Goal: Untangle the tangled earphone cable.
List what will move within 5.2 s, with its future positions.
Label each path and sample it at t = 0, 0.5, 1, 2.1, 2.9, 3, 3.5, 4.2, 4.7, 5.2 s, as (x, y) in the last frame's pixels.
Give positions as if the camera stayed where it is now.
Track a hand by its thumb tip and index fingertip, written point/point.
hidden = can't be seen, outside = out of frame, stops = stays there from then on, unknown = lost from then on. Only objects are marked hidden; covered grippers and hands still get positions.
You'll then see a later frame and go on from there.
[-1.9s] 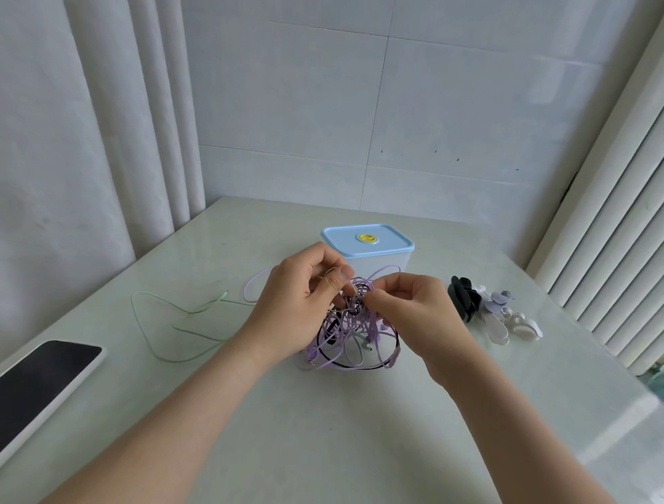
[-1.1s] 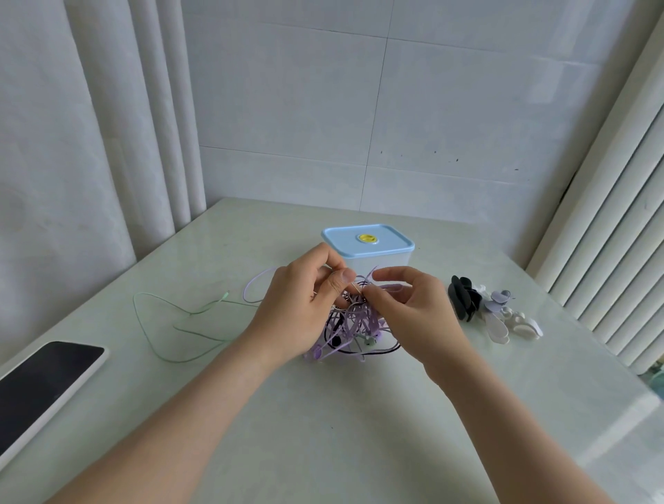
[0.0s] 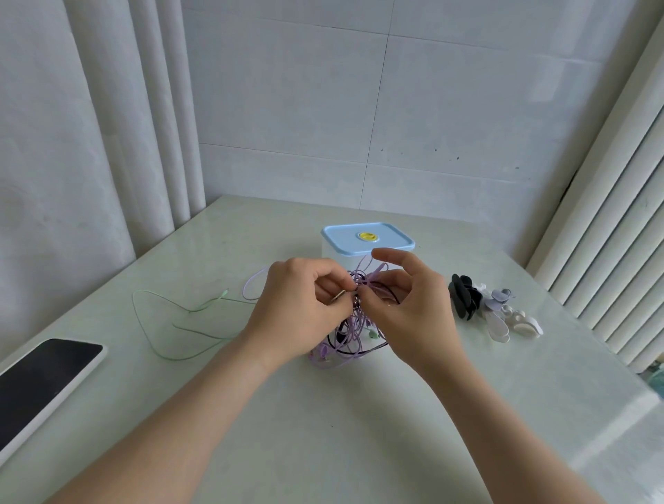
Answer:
left hand: (347, 297)/(353, 290) (360, 293)/(360, 287) (358, 297)/(357, 290) (340, 275)/(364, 262) (341, 285)/(335, 283) (330, 267)/(324, 270) (283, 238)/(281, 239) (317, 247)/(302, 252) (328, 280)/(352, 256) (339, 259)/(348, 270)
right hand: (363, 291)/(372, 259) (366, 295)/(385, 263) (380, 296)/(383, 266) (384, 274)/(388, 260) (379, 271)/(376, 260) (382, 266)/(376, 262) (390, 259)/(388, 279) (362, 286)/(361, 281) (360, 282)/(352, 280) (360, 282)/(366, 276)

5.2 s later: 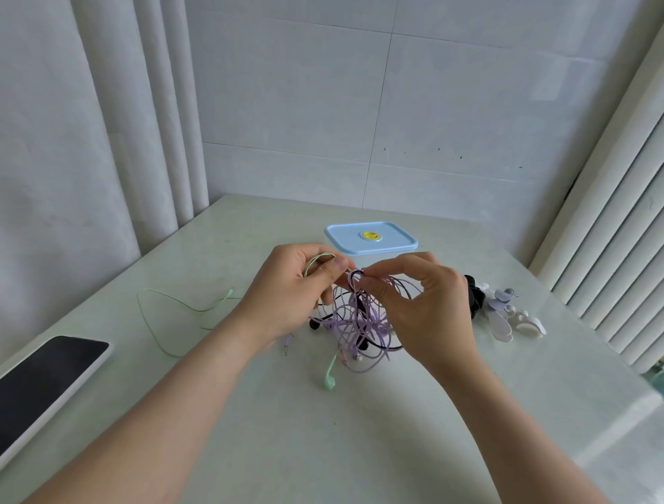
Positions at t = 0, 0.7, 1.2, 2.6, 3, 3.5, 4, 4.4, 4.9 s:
tangled bundle of purple, black and green earphones: (357, 319) (353, 322) (350, 317) (374, 317) (377, 321) (376, 318) (376, 322) (374, 327) (368, 326)
left hand: (342, 258)/(352, 269) (342, 263)/(348, 264) (328, 263)/(335, 261) (372, 304)/(371, 290) (377, 325)/(371, 304) (369, 318)/(355, 290) (361, 324)/(365, 313) (377, 310)/(369, 301) (365, 292)/(358, 295)
right hand: (363, 281)/(370, 275) (358, 282)/(351, 274) (370, 294)/(361, 289) (394, 252)/(392, 256) (415, 244)/(412, 252) (423, 238)/(420, 249) (432, 244)/(425, 254) (436, 243)/(422, 252) (429, 235)/(423, 248)

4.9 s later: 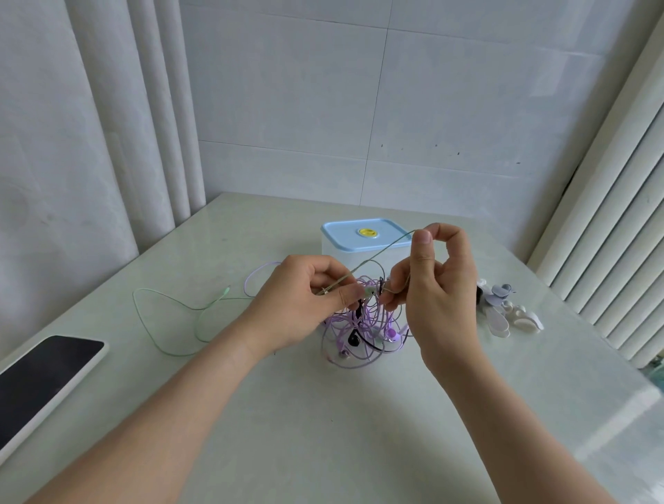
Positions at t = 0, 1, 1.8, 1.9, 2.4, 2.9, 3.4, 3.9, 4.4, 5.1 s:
tangled bundle of purple, black and green earphones: (364, 322) (364, 317) (357, 320) (356, 320) (354, 325) (356, 321) (357, 318) (348, 314) (346, 311) (339, 306)
left hand: (361, 289)/(354, 291) (345, 297)/(337, 299) (328, 269)/(328, 269) (320, 262)/(331, 267) (322, 260)/(347, 277) (321, 260)/(348, 280) (319, 268)/(346, 273) (310, 262)/(324, 274) (303, 266)/(312, 273) (290, 260)/(303, 268)
right hand: (425, 231)/(419, 243) (412, 241)/(406, 253) (370, 289)/(380, 274) (366, 284)/(375, 271) (358, 278)/(364, 255) (383, 259)/(391, 255) (390, 292)/(376, 296) (369, 315)/(369, 294) (369, 329)/(368, 319) (373, 308)/(348, 309)

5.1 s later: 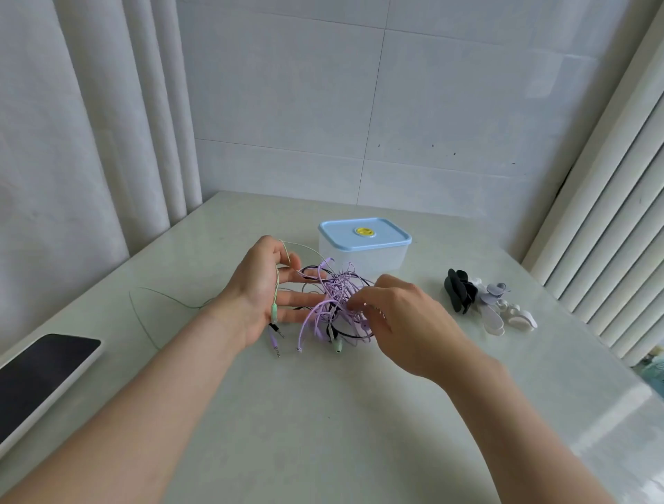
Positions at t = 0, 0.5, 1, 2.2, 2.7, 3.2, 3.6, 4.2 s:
left hand: (287, 259)/(300, 266) (322, 254)/(318, 270) (347, 283)/(341, 248) (348, 279)/(341, 277) (354, 282)/(349, 282) (330, 289)/(348, 284) (334, 278)/(344, 277) (347, 286)/(320, 306)
right hand: (370, 307)/(345, 307) (366, 304)/(360, 295) (374, 292)/(371, 286) (350, 295)/(369, 303) (361, 301)/(353, 311) (378, 287)/(373, 304) (361, 307)/(364, 312) (356, 314)/(357, 320)

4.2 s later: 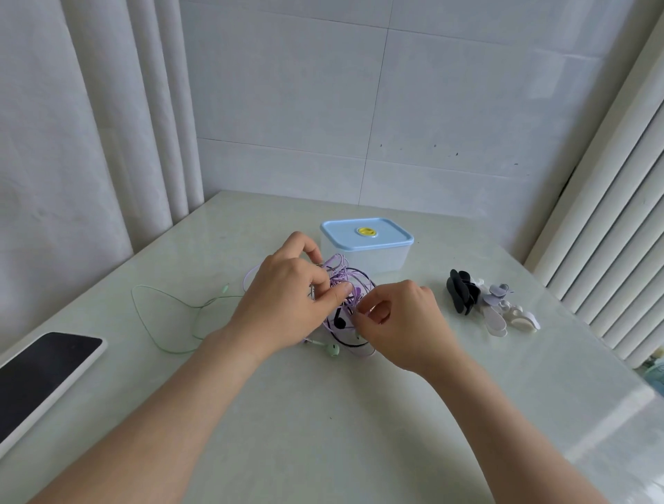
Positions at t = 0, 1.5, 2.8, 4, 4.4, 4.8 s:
tangled bundle of purple, black and green earphones: (344, 306) (347, 293) (353, 301) (350, 303) (358, 306) (348, 315)
left hand: (349, 286)/(322, 306) (346, 274)/(349, 269) (314, 266)/(335, 238) (313, 265)/(317, 265) (334, 285)/(343, 278) (339, 272)/(336, 279)
right hand: (358, 314)/(359, 320) (371, 277)/(365, 277) (393, 260)/(393, 285) (390, 258)/(383, 270) (402, 279)/(377, 268) (367, 298)/(382, 302)

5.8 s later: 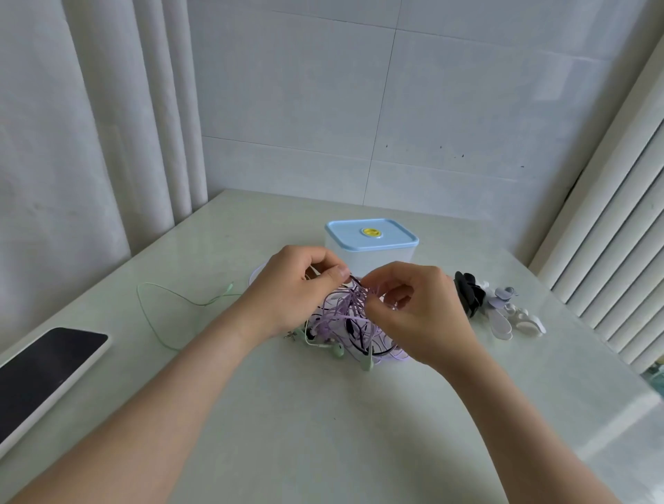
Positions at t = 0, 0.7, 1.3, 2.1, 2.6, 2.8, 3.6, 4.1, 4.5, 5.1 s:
tangled bundle of purple, black and green earphones: (349, 322) (352, 327) (361, 325) (368, 329) (375, 332) (374, 332) (377, 332) (371, 325) (370, 326) (370, 331)
left hand: (347, 268)/(345, 281) (354, 276)/(351, 288) (353, 305)/(349, 300) (373, 307)/(355, 300) (391, 348)/(383, 317) (387, 349)/(379, 318) (376, 318)/(374, 310) (366, 297)/(360, 295) (358, 291)/(359, 291) (378, 309)/(379, 284)
right hand: (372, 301)/(362, 290) (365, 288)/(361, 297) (379, 279)/(376, 289) (418, 249)/(412, 255) (416, 252)/(411, 254) (417, 251)/(415, 250) (419, 251)/(410, 255) (385, 271)/(376, 269) (391, 263)/(391, 270) (379, 271)/(377, 278)

